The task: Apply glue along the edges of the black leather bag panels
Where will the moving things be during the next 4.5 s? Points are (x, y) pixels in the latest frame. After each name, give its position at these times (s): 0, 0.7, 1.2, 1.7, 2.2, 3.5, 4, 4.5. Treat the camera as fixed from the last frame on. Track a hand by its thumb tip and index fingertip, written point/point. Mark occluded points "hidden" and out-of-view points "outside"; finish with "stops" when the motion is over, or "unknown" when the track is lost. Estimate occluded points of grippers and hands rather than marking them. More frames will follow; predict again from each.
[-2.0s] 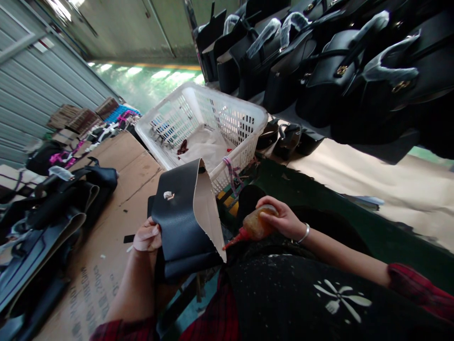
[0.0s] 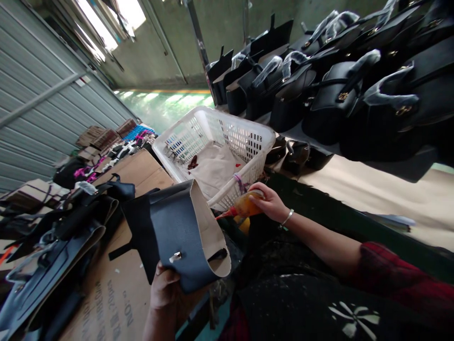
glue squeeze bottle with red nozzle: (247, 205) (250, 211) (244, 208) (251, 205) (243, 207) (256, 217) (256, 225) (256, 224)
right hand: (248, 198)/(249, 194) (252, 204)/(252, 201) (245, 199)/(247, 197) (252, 197)/(253, 196) (246, 197)/(247, 197) (256, 208)/(257, 206) (255, 214)/(256, 211) (253, 214)/(255, 211)

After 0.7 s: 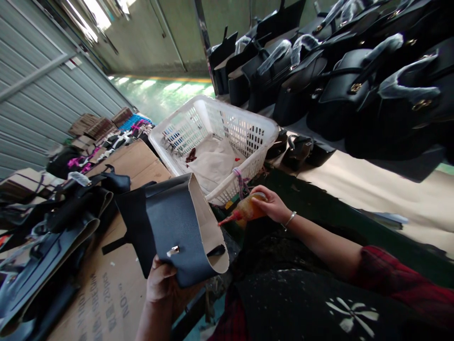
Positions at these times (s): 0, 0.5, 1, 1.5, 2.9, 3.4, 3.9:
glue squeeze bottle with red nozzle: (249, 207) (242, 204) (250, 201) (242, 203) (255, 214) (255, 221) (255, 221)
right hand: (251, 200)/(252, 197) (244, 195)/(246, 193) (251, 193)/(252, 191) (245, 193)/(246, 193) (256, 205)/(257, 202) (254, 210)/(255, 207) (253, 210)/(254, 208)

